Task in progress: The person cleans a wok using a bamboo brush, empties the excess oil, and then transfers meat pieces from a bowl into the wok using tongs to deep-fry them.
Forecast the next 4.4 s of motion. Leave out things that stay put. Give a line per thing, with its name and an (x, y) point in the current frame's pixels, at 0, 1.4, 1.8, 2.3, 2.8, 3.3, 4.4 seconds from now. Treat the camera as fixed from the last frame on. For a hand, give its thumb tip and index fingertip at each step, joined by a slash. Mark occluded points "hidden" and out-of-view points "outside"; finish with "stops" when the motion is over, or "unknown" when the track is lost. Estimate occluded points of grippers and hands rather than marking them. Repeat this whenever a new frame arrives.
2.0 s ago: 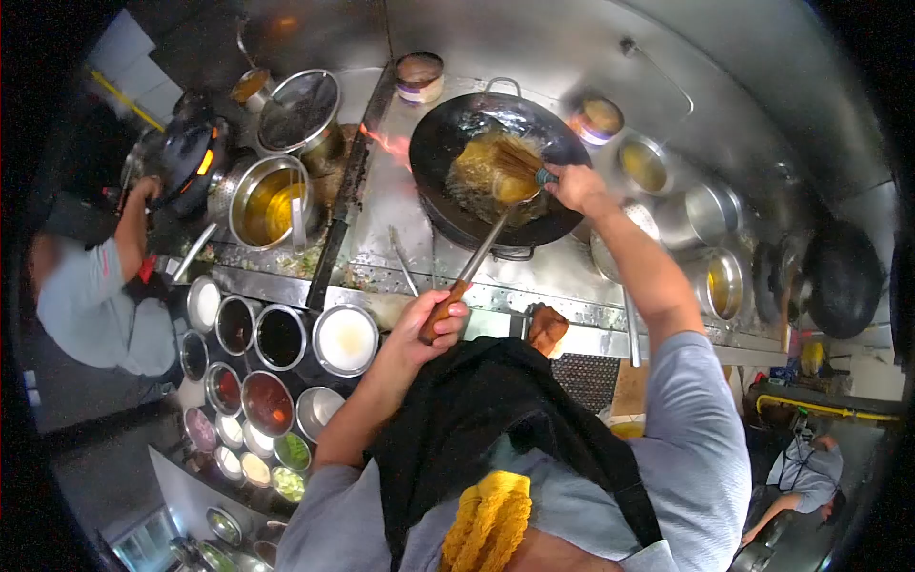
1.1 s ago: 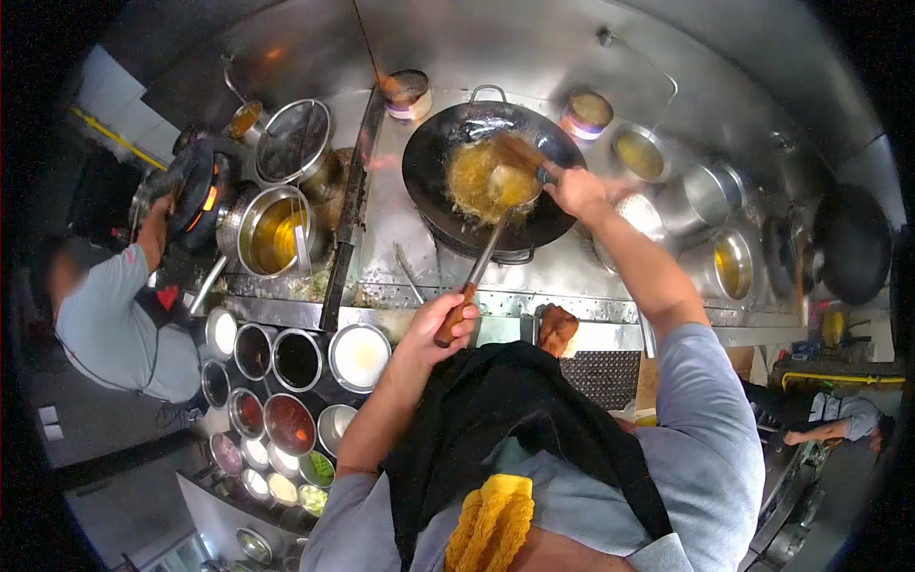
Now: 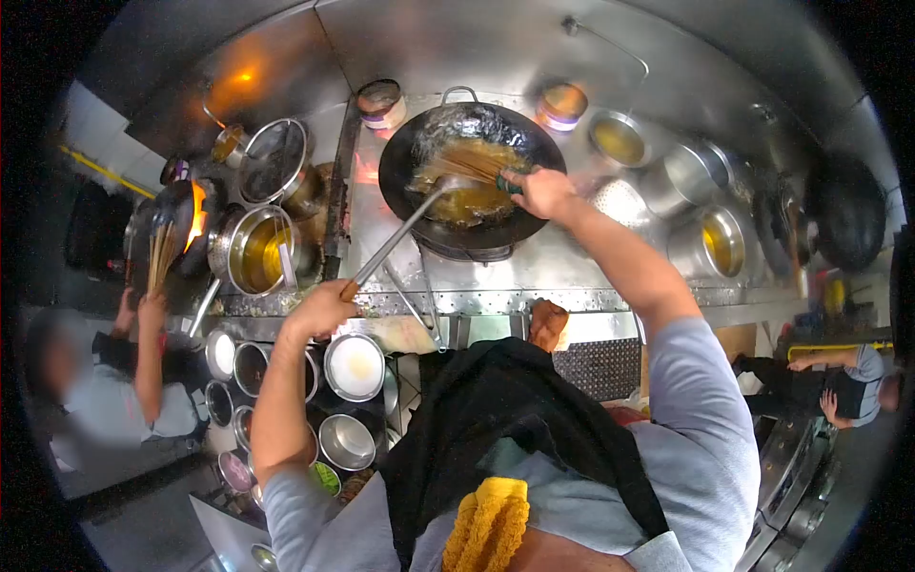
bamboo brush with green handle: (480, 170) (543, 171) (709, 294) (758, 360) (565, 202) (472, 168) (521, 165)
steel ladle with wooden handle: (399, 236) (430, 240) (631, 233) (716, 266) (719, 273) stops
left hand: (352, 310)/(354, 298) (409, 334)/(412, 322) (595, 319)/(600, 296) (708, 308)/(719, 288) (529, 254)/(535, 205) (456, 186)/(453, 178) (509, 195)/(501, 171)
right hand: (515, 189)/(513, 170) (567, 213)/(574, 193) (700, 338)/(707, 326) (732, 396)/(745, 390) (543, 288)/(547, 253) (477, 264)/(485, 265) (486, 265)/(487, 265)

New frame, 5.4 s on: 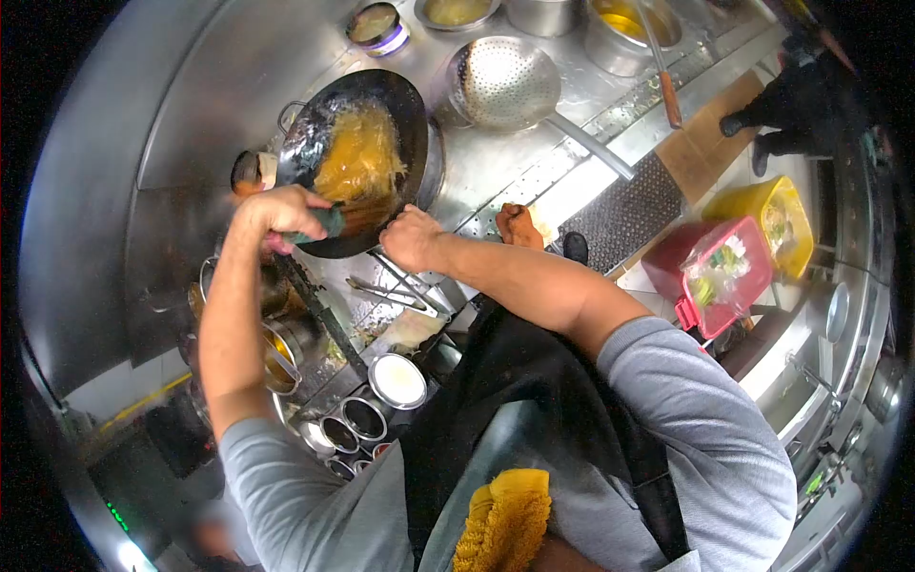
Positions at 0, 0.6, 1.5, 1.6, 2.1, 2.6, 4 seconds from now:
black wok: (353, 163) (354, 163) (352, 168) (351, 168) (351, 166) (363, 186) (352, 191)
bamboo brush with green handle: (340, 222) (319, 167) (334, 139) (369, 119) (342, 148) (297, 250) (366, 306)
left hand: (319, 233)/(326, 199) (314, 188)/(307, 179) (344, 168)/(327, 155) (375, 157)/(357, 139) (345, 175)/(324, 154) (320, 321)/(287, 296) (425, 305)/(419, 291)
right hand: (396, 247)/(399, 245) (399, 244)/(402, 242) (390, 251)/(402, 245) (389, 252)/(401, 246) (390, 255)/(399, 249) (410, 274)/(417, 265) (381, 280)/(399, 267)

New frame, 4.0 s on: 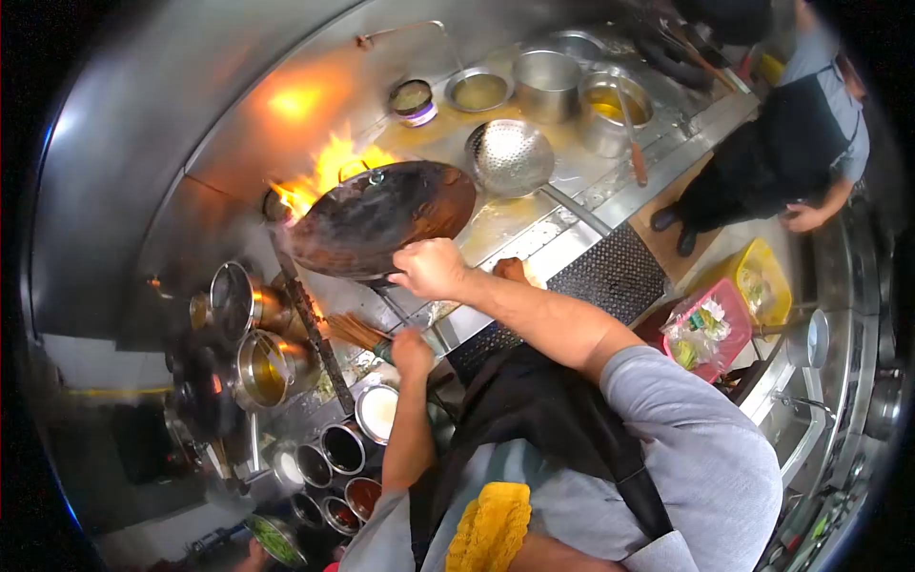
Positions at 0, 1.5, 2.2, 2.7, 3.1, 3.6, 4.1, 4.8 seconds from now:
steel ladle with wooden handle: (628, 124) (505, 107) (498, 132) (511, 137) (513, 104) (518, 86) (461, 209) (628, 114)
left hand: (422, 340)/(418, 328) (485, 364)/(482, 359) (421, 263)/(409, 250) (416, 307)/(408, 296) (456, 374)/(452, 364) (424, 338)/(414, 332) (403, 346)/(368, 345) (376, 342)/(357, 346)
right hand: (399, 276)/(415, 267) (514, 114)/(515, 117) (548, 123)/(523, 136) (554, 166)/(540, 160) (520, 112)/(519, 114) (546, 76)/(534, 84) (517, 217)/(511, 216) (631, 158)/(638, 137)

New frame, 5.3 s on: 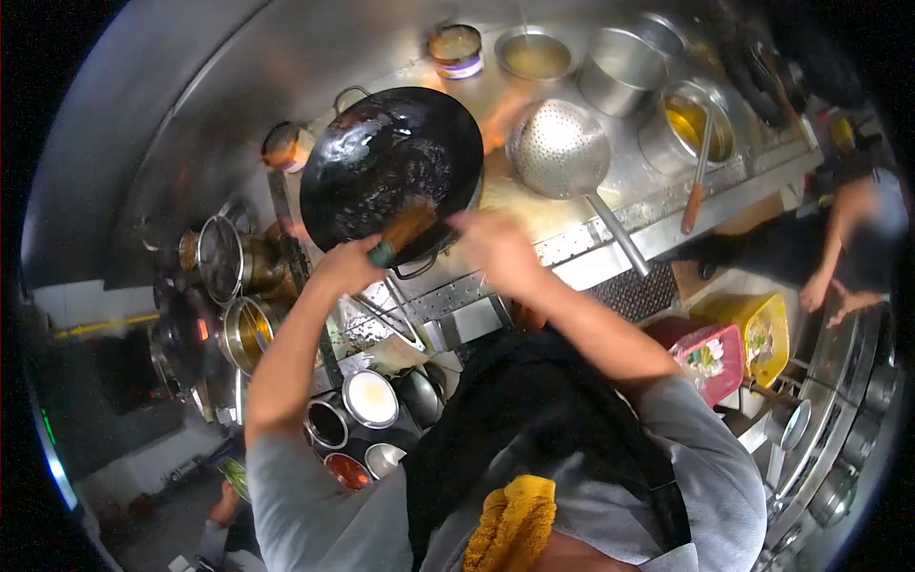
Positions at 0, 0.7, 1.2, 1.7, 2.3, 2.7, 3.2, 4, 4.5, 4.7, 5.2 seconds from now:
black wok: (392, 176) (394, 174) (393, 176) (392, 177) (393, 173) (394, 175) (395, 182) (395, 180) (409, 204) (418, 192) (420, 192)
bamboo brush with green handle: (400, 235) (437, 166) (443, 160) (441, 164) (396, 248) (411, 191) (280, 140) (383, 234) (243, 314) (255, 340) (182, 290)
left hand: (376, 268)/(377, 226) (421, 211)/(416, 174) (422, 210)/(420, 171) (418, 215)/(416, 171) (354, 286)/(373, 243) (399, 236)/(395, 200) (300, 175)/(275, 152) (358, 278)/(355, 231) (305, 404)/(243, 376) (332, 436)/(270, 412) (253, 391)/(182, 386)
right hand: (473, 244)/(463, 218) (420, 278)/(424, 276) (415, 277)/(422, 275) (413, 278)/(423, 275) (413, 277)/(424, 274) (414, 273)/(423, 271) (410, 280)/(416, 277) (428, 274)/(431, 273) (439, 316)/(452, 307) (450, 301)/(460, 292) (443, 305)/(464, 306)

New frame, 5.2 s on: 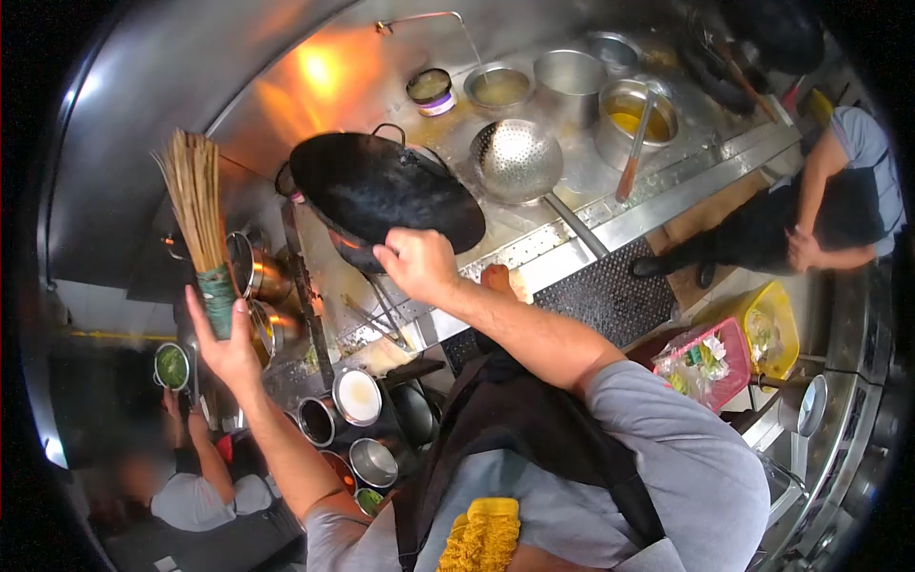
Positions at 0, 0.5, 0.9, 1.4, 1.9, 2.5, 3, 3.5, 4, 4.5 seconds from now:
bamboo brush with green handle: (203, 233) (170, 137) (366, 176) (318, 159) (290, 162) (318, 166) (300, 169) (281, 176) (268, 197) (395, 207)
left hand: (234, 297)/(187, 282) (196, 150)/(164, 167) (369, 206)/(354, 193) (329, 183)/(312, 171) (300, 183)/(285, 174) (332, 188)/(315, 180) (318, 194)/(299, 185) (290, 195)/(277, 187) (262, 224)/(263, 216) (372, 244)/(374, 214)
right hand: (377, 246)/(397, 251) (378, 272)/(387, 267) stops

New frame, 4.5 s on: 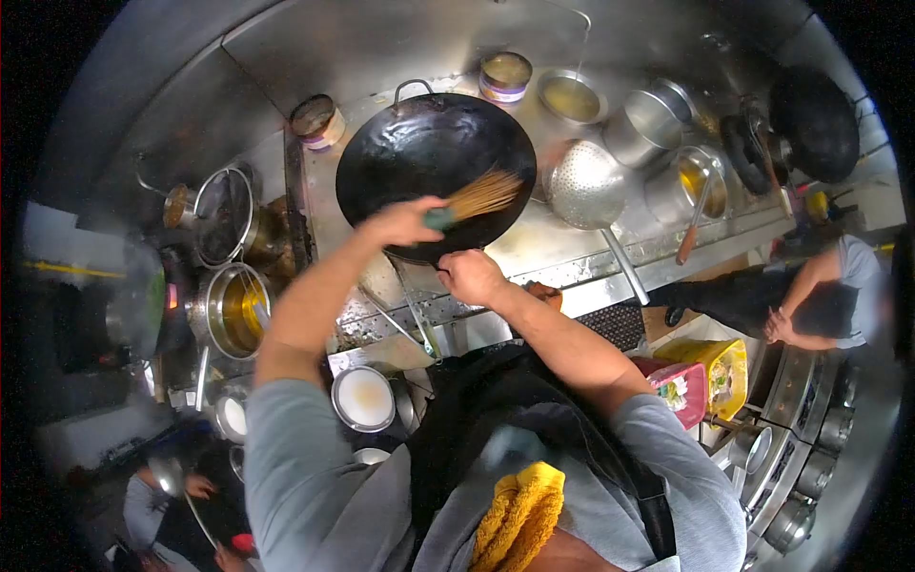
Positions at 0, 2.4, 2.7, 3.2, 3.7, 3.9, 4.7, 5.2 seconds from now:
bamboo brush with green handle: (472, 200) (368, 318) (368, 318) (368, 318) (368, 318) (368, 318) (368, 318) (360, 309)
left hand: (438, 236)/(442, 200) (468, 338)/(460, 324) (511, 401)/(513, 401) (466, 412)/(468, 410) (474, 437)/(473, 434) (470, 430)/(469, 428) (466, 413)/(467, 405) (407, 337)/(361, 332)
right hand: (444, 272)/(449, 271) (612, 398)/(613, 396) (622, 435)/(620, 443) (592, 407)/(593, 408) (594, 419)/(592, 410) (599, 431)/(597, 426) (606, 393)/(607, 386) (566, 345)/(557, 334)

